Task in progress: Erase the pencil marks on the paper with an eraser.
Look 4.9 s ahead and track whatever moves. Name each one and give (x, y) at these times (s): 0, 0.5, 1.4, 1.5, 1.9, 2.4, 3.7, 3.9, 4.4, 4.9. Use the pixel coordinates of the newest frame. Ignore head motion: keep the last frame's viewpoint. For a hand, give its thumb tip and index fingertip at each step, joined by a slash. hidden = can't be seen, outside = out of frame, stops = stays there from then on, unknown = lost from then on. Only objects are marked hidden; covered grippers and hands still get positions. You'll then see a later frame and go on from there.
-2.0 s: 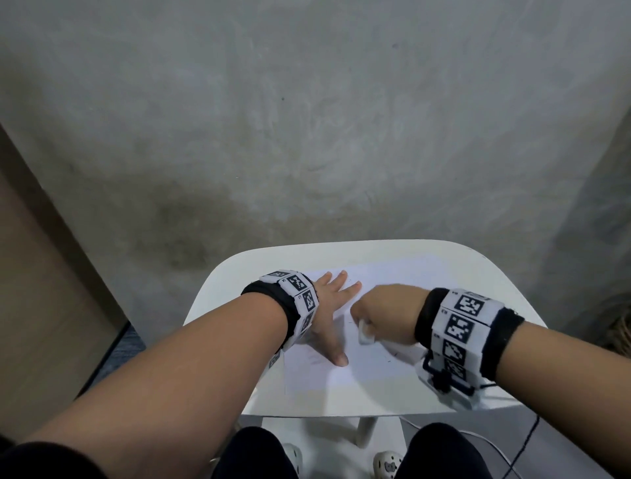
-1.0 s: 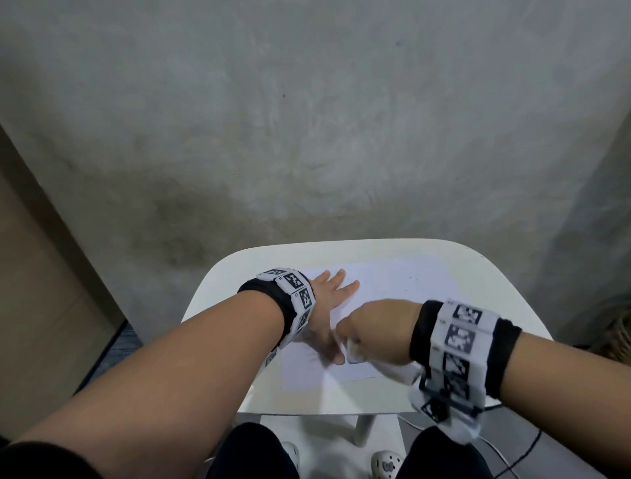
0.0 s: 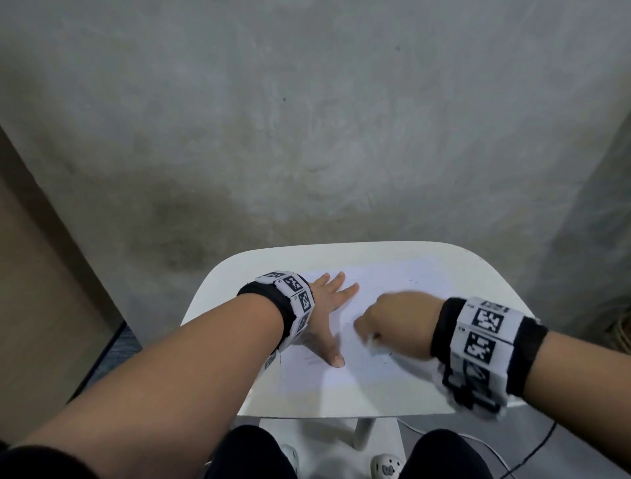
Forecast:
small white eraser: (374, 342) (377, 326) (381, 300) (382, 297) (402, 291) (403, 287) hidden hidden hidden hidden
left hand: (335, 364)/(356, 282) (338, 364)/(355, 281) (338, 364)/(358, 282) (335, 364)/(354, 281) (338, 347)/(320, 275) (379, 334)/(361, 281) (302, 334)/(293, 271) (302, 343)/(292, 272) stops
right hand: (380, 338)/(377, 342) (374, 330)/(371, 334) (356, 322)/(353, 312) (381, 297)/(389, 296) (407, 290)/(411, 304) (405, 286)/(408, 302) (313, 268)/(312, 260) (316, 279)/(315, 270) (310, 284)/(312, 281) (315, 287)/(312, 281)

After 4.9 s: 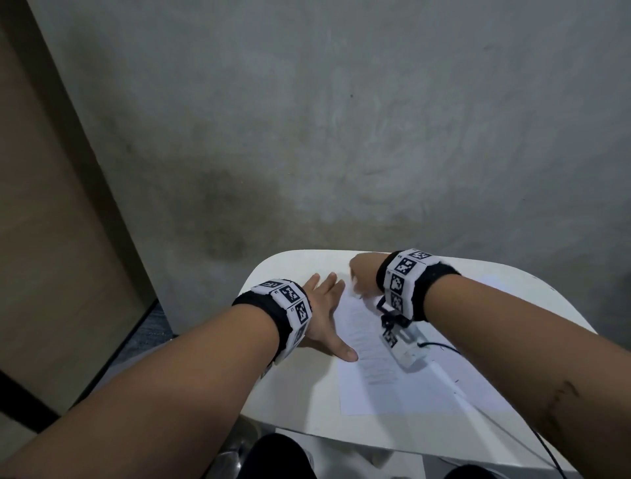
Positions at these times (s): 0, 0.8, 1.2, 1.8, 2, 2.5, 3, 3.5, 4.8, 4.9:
small white eraser: hidden (369, 288) hidden hidden hidden hidden (364, 298) (374, 300) (361, 319) (380, 308)
right hand: (362, 297)/(361, 290) (373, 292)/(369, 288) (362, 295)/(354, 283) (355, 310)/(355, 304) (353, 305)/(349, 300) (363, 302)/(358, 296) (370, 300)/(369, 295) (377, 306)/(373, 297) (368, 317)/(364, 308) (383, 304)/(383, 300)

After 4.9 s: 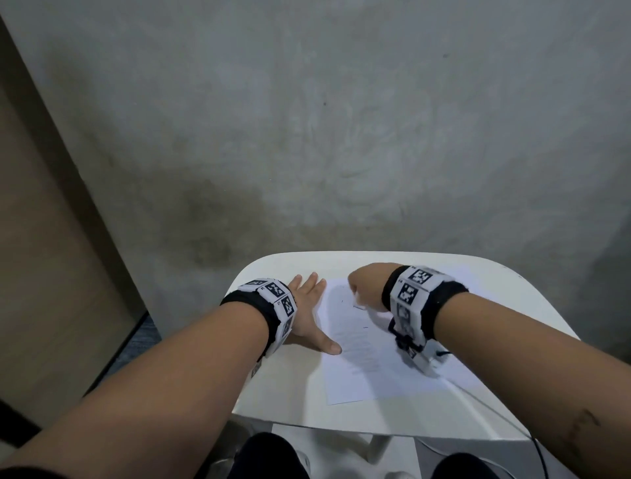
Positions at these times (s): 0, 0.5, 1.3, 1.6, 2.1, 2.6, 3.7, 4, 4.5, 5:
small white eraser: (359, 303) (377, 303) (407, 303) (407, 302) (409, 301) (360, 295) (346, 309) (365, 328) (344, 315) (334, 313)
left hand: (333, 351)/(322, 279) (332, 351)/(322, 279) (335, 350)/(324, 278) (391, 372)/(374, 306) (404, 387)/(399, 326) (345, 360)/(341, 282) (343, 362)/(345, 285) (341, 362)/(343, 284) (342, 361)/(344, 288) (343, 358)/(343, 294)
right hand: (361, 299)/(363, 296) (362, 311)/(364, 305) (411, 301)/(414, 314) (409, 300)/(411, 308) (410, 299)/(413, 302) (358, 291)/(351, 286) (352, 309)/(341, 315) (370, 332)/(360, 336) (353, 322)/(341, 325) (340, 319)/(329, 317)

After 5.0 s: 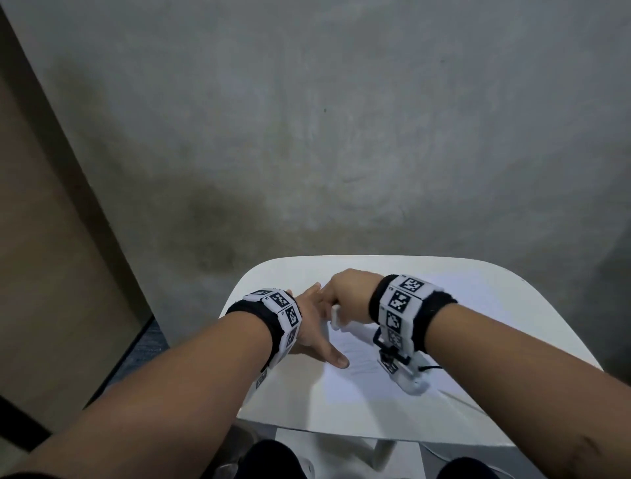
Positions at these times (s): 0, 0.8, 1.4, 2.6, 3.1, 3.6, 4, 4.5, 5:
small white eraser: (335, 317) (370, 344) (333, 327) (377, 317) (376, 317) (348, 352) (340, 347) (348, 368) (375, 371)
left hand: (344, 362)/(344, 298) (344, 365)/(342, 291) (344, 361)/(343, 307) (356, 382)/(332, 308) (343, 370)/(330, 293) (333, 380)/(328, 296) (333, 381)/(332, 297) (332, 382)/(328, 297) (333, 381)/(327, 297)
right hand: (341, 323)/(330, 321) (366, 343)/(354, 336) (336, 329)/(320, 322) (387, 311)/(389, 308) (386, 313)/(389, 311) (357, 350)/(356, 354) (347, 347)/(348, 348) (354, 374)/(352, 367) (385, 382)/(381, 373)

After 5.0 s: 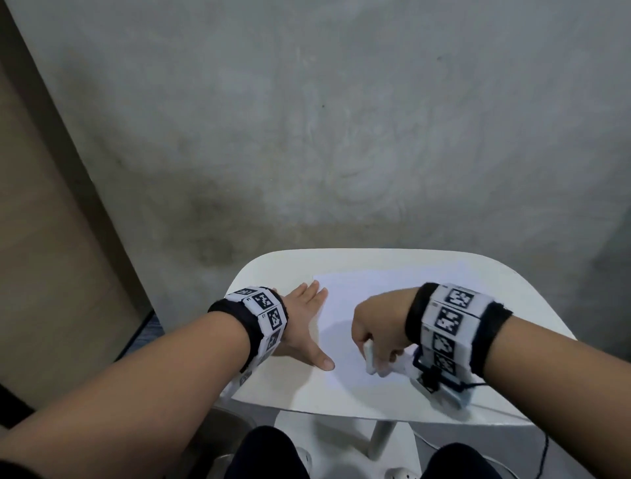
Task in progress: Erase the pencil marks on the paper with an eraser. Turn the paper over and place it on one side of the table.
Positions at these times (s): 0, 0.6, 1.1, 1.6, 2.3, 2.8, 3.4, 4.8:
small white eraser: (370, 357) (342, 328) (347, 327) (341, 335) (355, 354) (360, 341) (364, 336) (284, 262)
left hand: (329, 367)/(324, 288) (329, 366)/(326, 287) (330, 365)/(325, 286) (330, 365)/(327, 287) (330, 365)/(327, 287) (329, 365)/(325, 286) (329, 366)/(325, 287) (286, 259)/(278, 256)
right hand: (378, 366)/(375, 359) (349, 334)/(345, 331) (356, 332)/(354, 332) (345, 338)/(344, 335) (357, 357)/(351, 352) (366, 344)/(365, 343) (372, 340)/(368, 340) (455, 287)/(460, 265)

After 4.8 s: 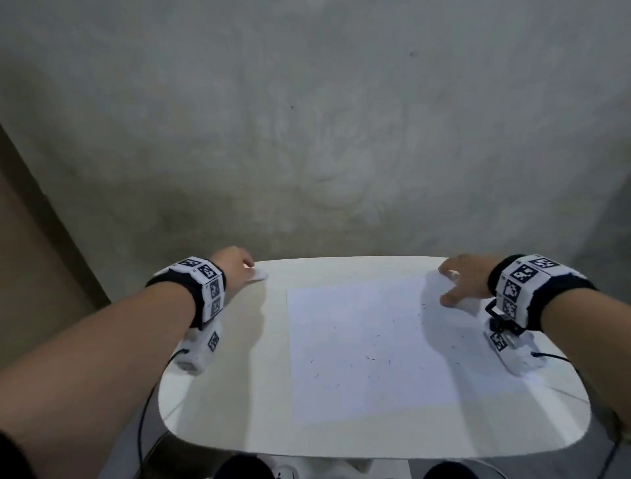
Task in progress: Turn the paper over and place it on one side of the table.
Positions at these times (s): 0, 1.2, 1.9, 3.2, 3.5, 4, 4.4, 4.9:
white sheet of paper: (392, 343) (374, 309) (381, 273) (361, 265) (345, 238) (330, 226) (338, 224) (371, 258)
left hand: (258, 272)/(251, 269) (280, 251)/(269, 246) (278, 284)/(279, 266) (274, 251)/(283, 251) (262, 229)/(266, 227) (255, 226)/(264, 222) (259, 228)/(269, 224) (282, 235)/(285, 226)
right hand: (437, 297)/(441, 272) (457, 276)/(455, 270) (486, 266)/(485, 263) (462, 282)/(457, 286) (416, 312)/(417, 243) (390, 349)/(386, 280) (366, 364)/(352, 304) (451, 250)/(441, 224)

